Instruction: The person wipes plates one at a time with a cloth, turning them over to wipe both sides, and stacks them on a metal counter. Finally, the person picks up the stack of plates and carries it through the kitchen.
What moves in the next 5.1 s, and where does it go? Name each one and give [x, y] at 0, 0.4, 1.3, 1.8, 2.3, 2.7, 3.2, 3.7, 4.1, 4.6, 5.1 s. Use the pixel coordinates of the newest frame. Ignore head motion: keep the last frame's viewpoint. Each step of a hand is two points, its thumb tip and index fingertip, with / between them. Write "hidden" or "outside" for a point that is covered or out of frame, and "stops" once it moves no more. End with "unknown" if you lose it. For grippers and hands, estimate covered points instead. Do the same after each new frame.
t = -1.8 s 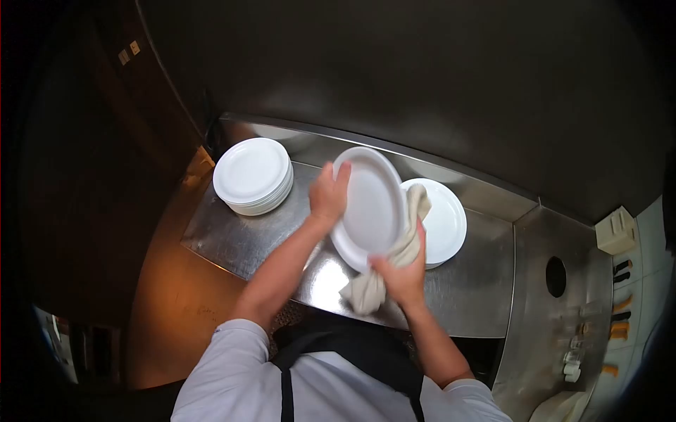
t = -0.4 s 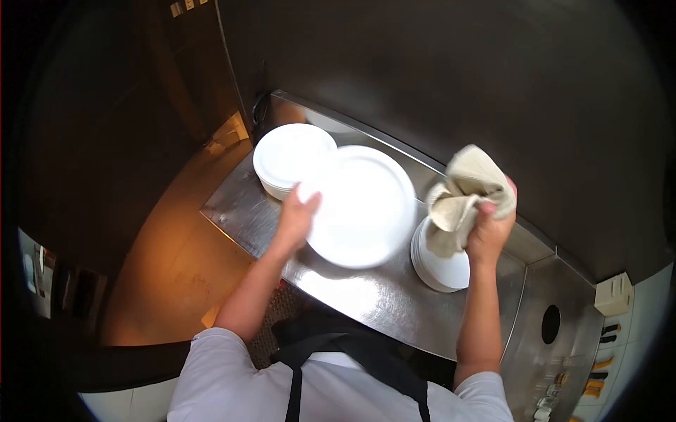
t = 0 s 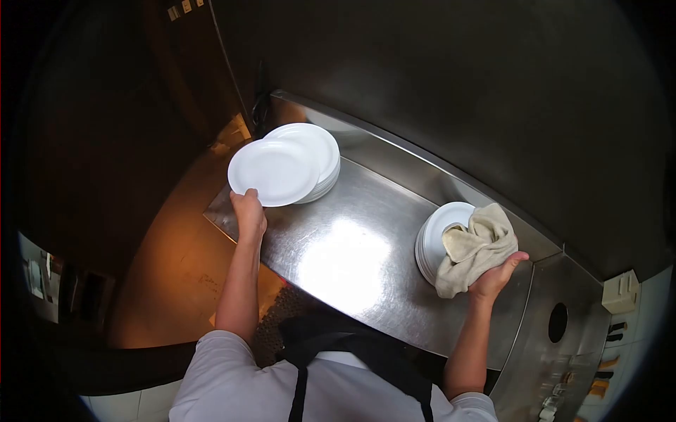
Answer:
beige cloth: [475, 248] [482, 251] [484, 241] [447, 227] [465, 217] [473, 270] [468, 249] [440, 236] [475, 223] [494, 253] [511, 260]
white plate: [274, 172] [292, 157] stops
white plate: [449, 232] [449, 232] [449, 232] [449, 232] [449, 232] [449, 232] [449, 232] [449, 232] [449, 232] [467, 246] [480, 241]
left hand: [255, 189]/[247, 180] [273, 178]/[257, 171] [443, 286]/[419, 231] [442, 280]/[422, 229] [437, 282]/[443, 268] [439, 281]/[444, 269] [438, 274]/[437, 250] [439, 282]/[418, 220] [444, 285]/[423, 225] [445, 230]/[436, 211] [465, 213]/[453, 200]
right hand: [528, 257]/[505, 222] [533, 260]/[510, 226] [472, 259]/[481, 240] [437, 247]/[444, 225] [460, 232]/[465, 216] [462, 280]/[476, 270] [456, 262]/[468, 250] [428, 257]/[435, 235] [459, 237]/[469, 217] [484, 269]/[500, 252] [500, 262]/[515, 252]

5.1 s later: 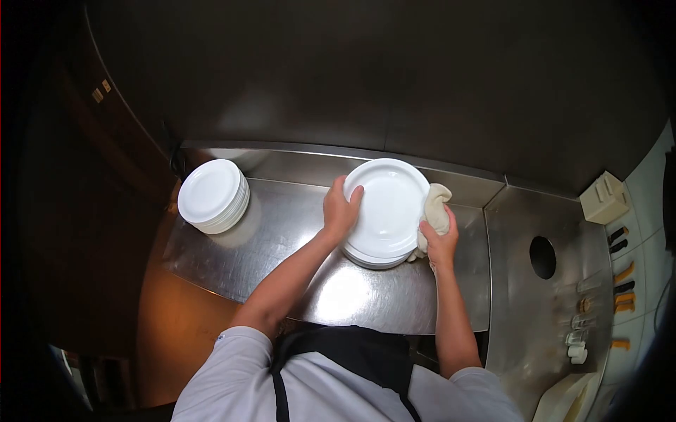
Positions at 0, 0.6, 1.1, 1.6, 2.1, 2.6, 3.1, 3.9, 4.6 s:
beige cloth: [435, 214] [357, 209] [322, 233] [303, 229] [307, 247] [303, 180] [317, 153] [371, 216] [343, 227]
white plate: [384, 208] [331, 216] [303, 229] [294, 225] [303, 166] [282, 237] [232, 205] [200, 198] [209, 190]
left hand: [358, 186]/[347, 179] [340, 192]/[364, 202] [314, 202]/[335, 215] [283, 182]/[296, 195] [263, 178]/[248, 166] [252, 214]/[252, 196] [200, 215]/[198, 212] [195, 219]/[184, 223] [378, 268]/[340, 227]
right hand: [421, 221]/[438, 205] [349, 242]/[355, 214] [311, 263]/[315, 235] [294, 267]/[304, 227] [314, 216]/[332, 197] [298, 202]/[300, 178] [339, 141]/[341, 124] [415, 201]/[389, 184] [346, 250]/[345, 228]

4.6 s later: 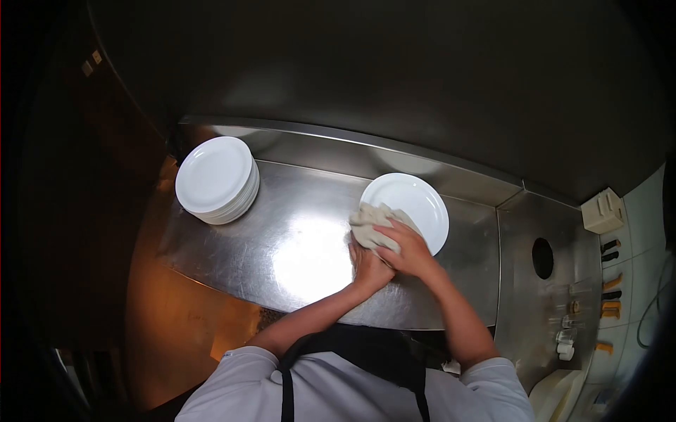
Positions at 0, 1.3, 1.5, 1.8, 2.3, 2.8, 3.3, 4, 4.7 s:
beige cloth: [376, 225] [443, 219] [447, 211] [471, 213] [397, 209] [337, 274] [273, 308] [312, 297] [309, 226]
white plate: [406, 214] [396, 216] [398, 214] [407, 203] [332, 195] [318, 216] [321, 220] [273, 230] [306, 273]
left hand: [404, 266]/[369, 222] [377, 218]/[363, 197] [380, 198]/[371, 182] [394, 182]/[382, 175] [363, 193]/[384, 197] [328, 212]/[353, 217] [327, 216]/[353, 222] [322, 200]/[348, 207] [334, 228]/[350, 239]
right hand: [379, 250]/[378, 226] [433, 236]/[447, 216] [434, 232]/[455, 208] [457, 229]/[475, 207] [386, 253]/[394, 213] [345, 310]/[337, 277] [308, 340]/[282, 321] [330, 318]/[332, 291] [332, 250]/[329, 197]

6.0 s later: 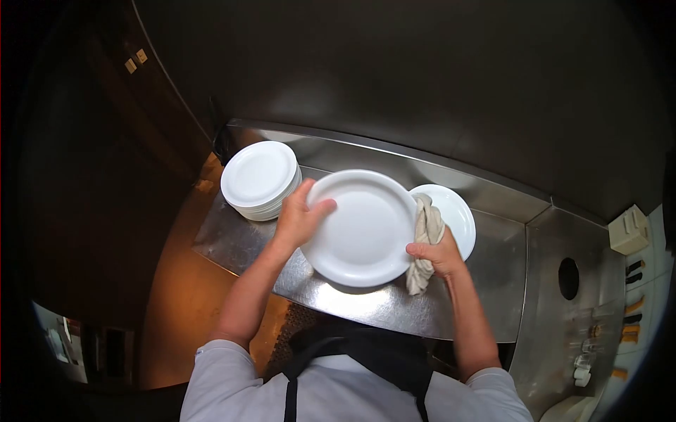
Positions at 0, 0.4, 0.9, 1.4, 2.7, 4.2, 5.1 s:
beige cloth: [425, 239] [424, 132] [344, 199] [406, 208] [447, 196] [368, 249] [340, 239]
white plate: [360, 228] [380, 237] [364, 230] [243, 186] [246, 167] stops
white plate: [444, 222] [444, 222] [444, 222] [444, 222] [444, 222] [350, 233] [352, 227]
stack of white plates: [444, 226] [444, 226] [444, 226] [444, 226] [444, 226] [357, 241] [362, 240]
left hand: [334, 201]/[326, 192] [357, 215]/[353, 204] [345, 212]/[344, 200] [224, 203]/[220, 198] [413, 270]/[418, 252] [329, 280]/[333, 264] [329, 266]/[308, 218]
right hand: [406, 249]/[410, 217] [393, 181]/[416, 138] [360, 224]/[342, 202] [404, 220]/[411, 207] [439, 213]/[444, 197] [368, 277]/[367, 251] [322, 272]/[320, 245]

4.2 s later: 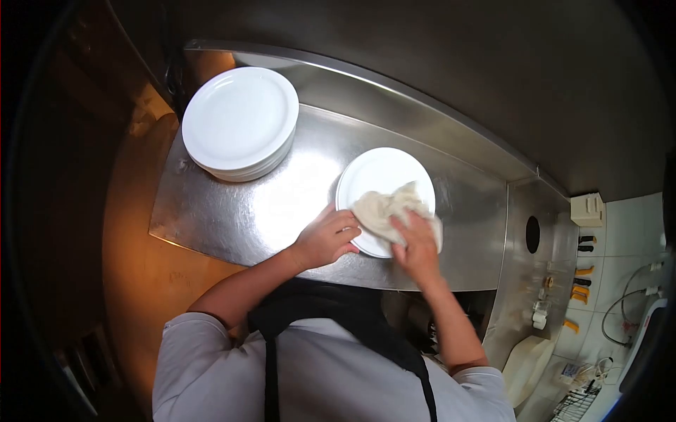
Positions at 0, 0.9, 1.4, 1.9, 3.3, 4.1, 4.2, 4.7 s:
beige cloth: [392, 213] [372, 208] [430, 193] [459, 200] [449, 209] [469, 169] [450, 120] [460, 165]
white plate: [384, 200] [386, 193] [386, 195] [409, 210] [394, 156] [377, 180] [376, 203] [216, 149]
left hand: [355, 254]/[358, 235] [351, 236]/[318, 178] [367, 169]/[346, 146] [391, 148]/[381, 157] [374, 83]/[347, 89] [343, 163]/[337, 131] [343, 181]/[342, 150] [185, 186]/[170, 157]
right hand: [394, 244]/[393, 216] [352, 249]/[349, 217] [419, 216]/[435, 191] [463, 218]/[473, 187] [420, 213]/[436, 178] [438, 187]/[435, 139] [440, 168]/[437, 112] [481, 158]/[476, 130]

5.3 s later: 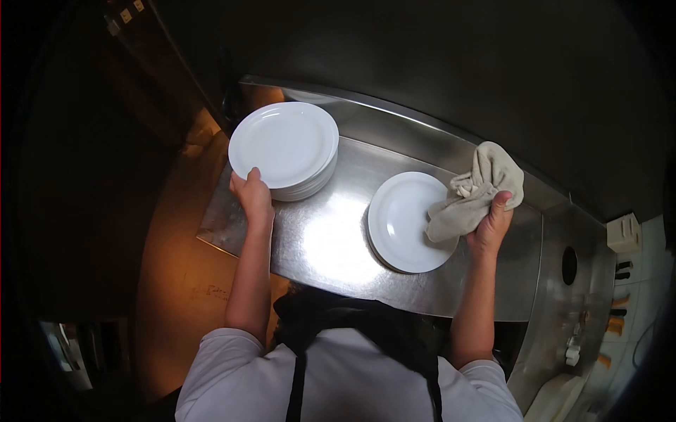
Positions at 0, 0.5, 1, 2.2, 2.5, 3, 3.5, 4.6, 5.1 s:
beige cloth: [477, 193] [407, 184] [386, 202] [403, 233] [463, 178] [418, 228] [487, 216] [414, 269] [425, 238]
white plate: [413, 222] [413, 222] [413, 222] [413, 222] [413, 222] [413, 222] [442, 204] [401, 191] [416, 156]
left hand: [253, 168]/[242, 160] [403, 274]/[367, 213] [400, 269]/[376, 217] [396, 259]/[392, 240] [402, 265]/[383, 215] [399, 252]/[374, 200] [416, 179]/[404, 169] [364, 127]/[355, 143] [372, 159]/[350, 135]
right hand: [509, 194]/[499, 169] [398, 215]/[405, 187] [399, 232]/[393, 202] [406, 262]/[408, 239] [457, 189]/[473, 173] [428, 263]/[424, 239] [472, 224]/[492, 210] [419, 248]/[422, 212] [429, 203]/[439, 185]

